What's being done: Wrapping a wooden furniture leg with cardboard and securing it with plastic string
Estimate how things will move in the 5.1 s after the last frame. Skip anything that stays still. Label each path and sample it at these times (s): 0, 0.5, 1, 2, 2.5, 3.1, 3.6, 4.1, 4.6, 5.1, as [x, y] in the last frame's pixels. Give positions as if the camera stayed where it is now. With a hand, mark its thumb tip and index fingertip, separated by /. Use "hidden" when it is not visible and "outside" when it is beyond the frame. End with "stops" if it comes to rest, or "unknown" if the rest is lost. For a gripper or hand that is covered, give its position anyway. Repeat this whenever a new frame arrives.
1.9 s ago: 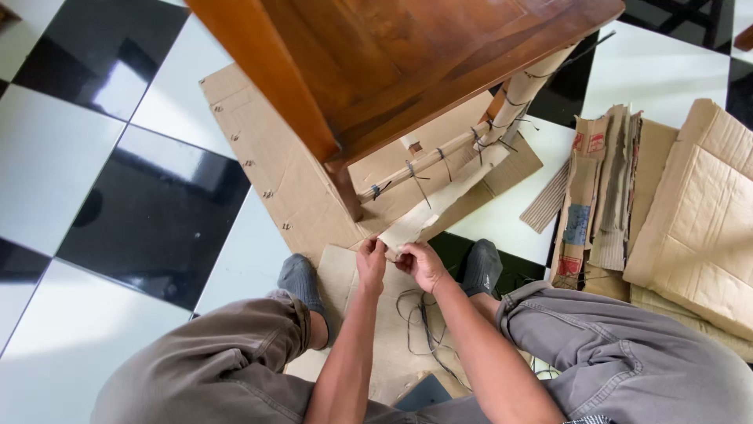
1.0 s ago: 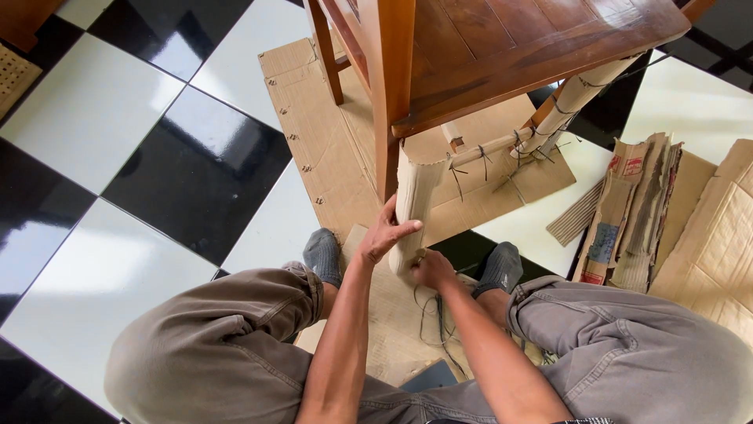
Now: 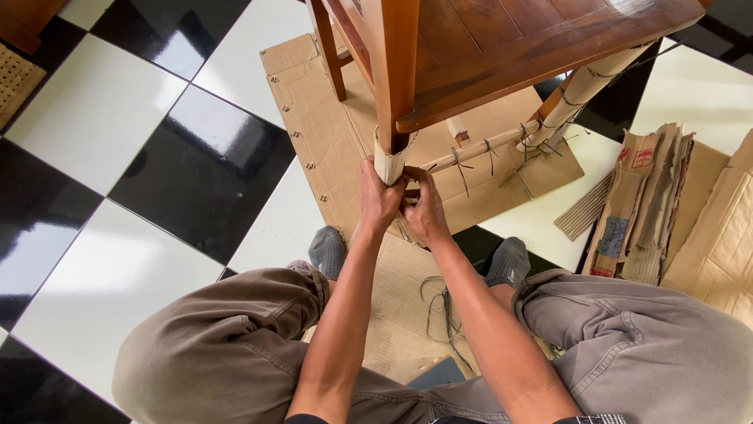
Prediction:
corrugated cardboard strip: [389, 165] [395, 154] [394, 158] [390, 155] [380, 149] stops
thin curled black plastic string: [431, 304] [431, 304] [431, 304] [431, 304] [431, 304] [438, 277] [441, 224] [467, 203] [447, 209] [508, 199]
left hand: [407, 177]/[384, 161] [413, 171]/[383, 141] [396, 174]/[366, 141] [397, 190]/[365, 168] [419, 268]/[420, 260] [426, 272]/[430, 266] [413, 224]/[419, 228] [370, 209]/[373, 212] [410, 174]/[416, 172] [460, 266]/[455, 250]
right hand: [396, 197]/[406, 169] [403, 191]/[419, 159] [399, 192]/[412, 164] [425, 194]/[431, 182] [456, 254]/[455, 251] [444, 292]/[445, 285] [472, 214]/[474, 217] [559, 189]/[558, 193] [485, 220]/[481, 221] [660, 179]/[705, 169]

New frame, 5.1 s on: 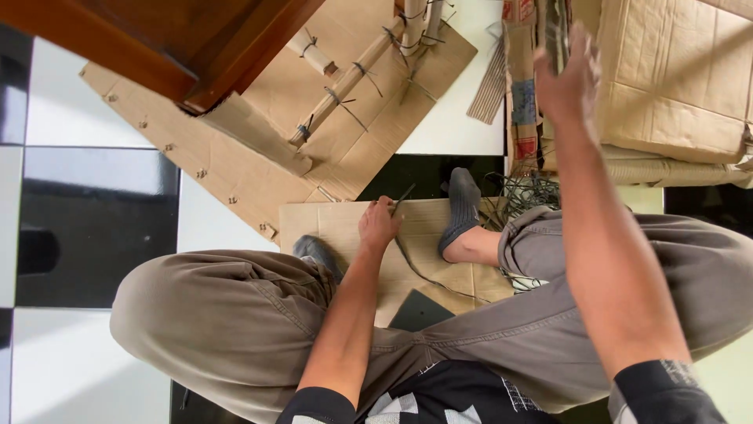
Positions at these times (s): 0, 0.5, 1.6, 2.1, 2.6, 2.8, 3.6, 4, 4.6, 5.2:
thin curled black plastic string: [428, 128] [476, 97] stops
black plastic string piece: hidden hidden hidden hidden hidden [584, 199] [643, 161] [548, 159] [462, 172] [425, 204]
black plastic string scraps: hidden hidden hidden hidden hidden hidden [626, 175] [532, 178] [444, 153] [435, 163]
left hand: [400, 218]/[389, 204] [387, 205]/[387, 198] [428, 205]/[434, 204] [453, 204]/[459, 201] [457, 209]/[460, 206] [455, 210]/[459, 207] [457, 205]/[462, 202] [463, 191]/[466, 188] [424, 183]/[434, 190] [415, 228]/[417, 219]
right hand: [543, 49]/[582, 20] [516, 130]/[527, 117] [536, 193]/[542, 189] [579, 193]/[581, 191] [586, 219]/[599, 184] [585, 212]/[581, 192] [646, 137]/[643, 145] [562, 126]/[553, 133] [483, 165]/[478, 166] [437, 163]/[428, 166]

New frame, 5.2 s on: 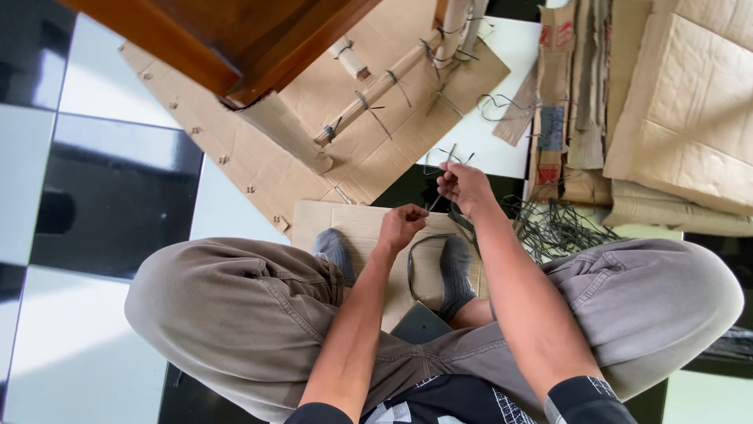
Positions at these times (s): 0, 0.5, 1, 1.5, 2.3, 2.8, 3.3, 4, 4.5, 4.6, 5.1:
black plastic string piece: [435, 203] [383, 191] [325, 152] [258, 107] [298, 119] [279, 145] [276, 159] [264, 166] [264, 160] [265, 157] [268, 156]
left hand: [423, 225]/[426, 216] [378, 218]/[377, 213] [250, 149]/[249, 133] [256, 114]/[258, 109] [252, 156]/[256, 154] [268, 152]/[272, 152] [278, 164]/[277, 163] [267, 167]/[273, 168] [269, 171]/[273, 166] [270, 171]/[275, 166] [270, 174]/[273, 160]
right hand: [452, 163]/[443, 165] [385, 126]/[377, 126] [301, 85]/[310, 81] [324, 98]/[330, 98] [313, 123]/[317, 129] [293, 152]/[289, 154] [278, 168]/[281, 173] [269, 186]/[279, 192] [276, 160]/[274, 160] [265, 153]/[264, 147] [263, 146]/[267, 147]

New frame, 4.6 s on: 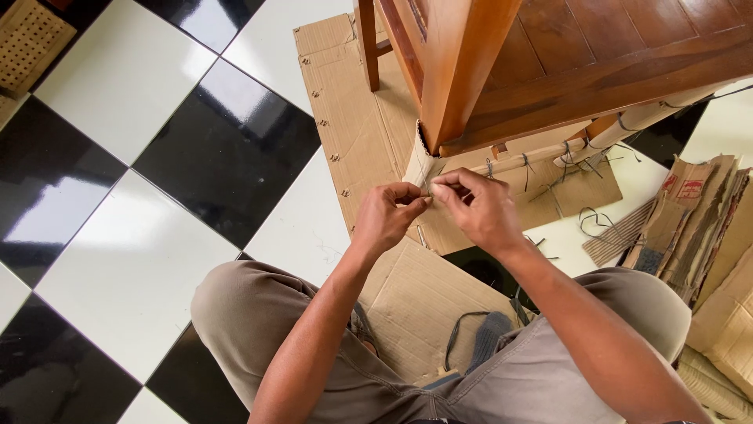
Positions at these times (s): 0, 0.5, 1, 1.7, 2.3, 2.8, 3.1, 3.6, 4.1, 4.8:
black plastic string piece: [428, 192] [428, 190] [426, 187] [422, 189] [424, 179] [427, 173] [427, 172] [423, 177] [420, 173] [420, 167]
left hand: [425, 205]/[429, 202] [421, 206]/[428, 195] [422, 201]/[424, 191] [416, 204]/[416, 199] [409, 171]/[424, 174] [425, 177]/[427, 178] [424, 178]/[426, 177] [424, 197]/[428, 186] [408, 177]/[402, 176] [398, 162]/[397, 164]
right hand: [434, 190]/[434, 184] [430, 181]/[430, 183] [430, 192]/[429, 196] [429, 196]/[421, 188] [427, 188]/[427, 194] [433, 184]/[434, 197] [429, 185]/[427, 200] [428, 190]/[429, 202] [437, 183]/[438, 179] [443, 179]/[439, 177]

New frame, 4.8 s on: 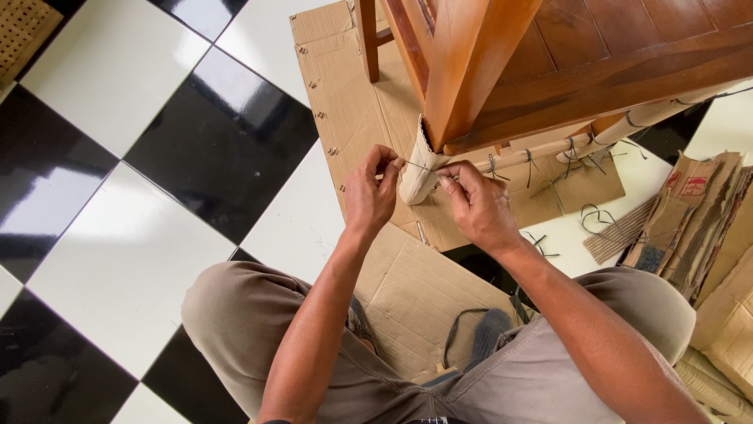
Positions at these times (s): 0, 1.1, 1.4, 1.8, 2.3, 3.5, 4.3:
left hand: [398, 161]/[397, 163] [420, 185]/[420, 186] [416, 181]/[427, 171] [423, 178]/[427, 175] [420, 179]/[423, 178] [419, 184]/[421, 183] [417, 180]/[419, 175]
right hand: [444, 179]/[440, 177] [428, 185]/[422, 176] [427, 180]/[429, 177] [429, 180]/[432, 179] [432, 180]/[441, 185] [432, 182]/[438, 181] [428, 187]/[426, 183]

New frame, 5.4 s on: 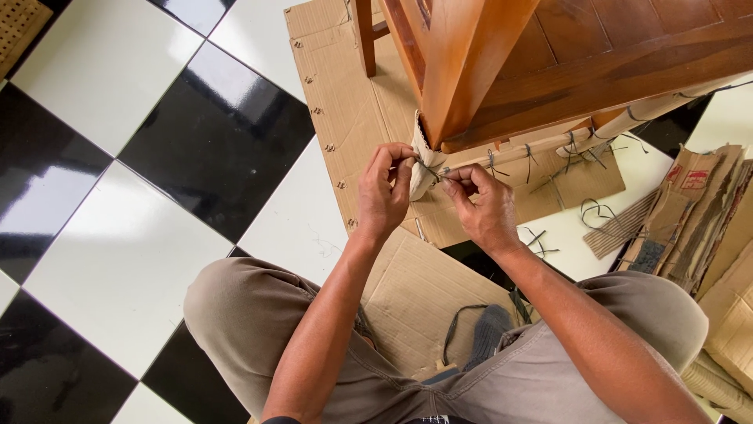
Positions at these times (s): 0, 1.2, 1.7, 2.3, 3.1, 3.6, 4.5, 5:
black plastic string piece: hidden hidden [519, 289] [482, 254] [498, 167] [453, 167] [441, 186] [433, 195]
left hand: [408, 157]/[413, 154] [419, 205]/[417, 205] [448, 246]/[447, 242] [481, 243]/[477, 238] [392, 149]/[389, 142] [405, 153]/[430, 126] [402, 187]/[398, 188] [424, 196]/[423, 195]
right hand: [445, 179]/[448, 179] [532, 252]/[527, 252] [519, 292]/[515, 285] [485, 264]/[486, 250] [501, 167]/[502, 167] [446, 155]/[446, 152] [452, 190]/[452, 191] [431, 209]/[431, 210]

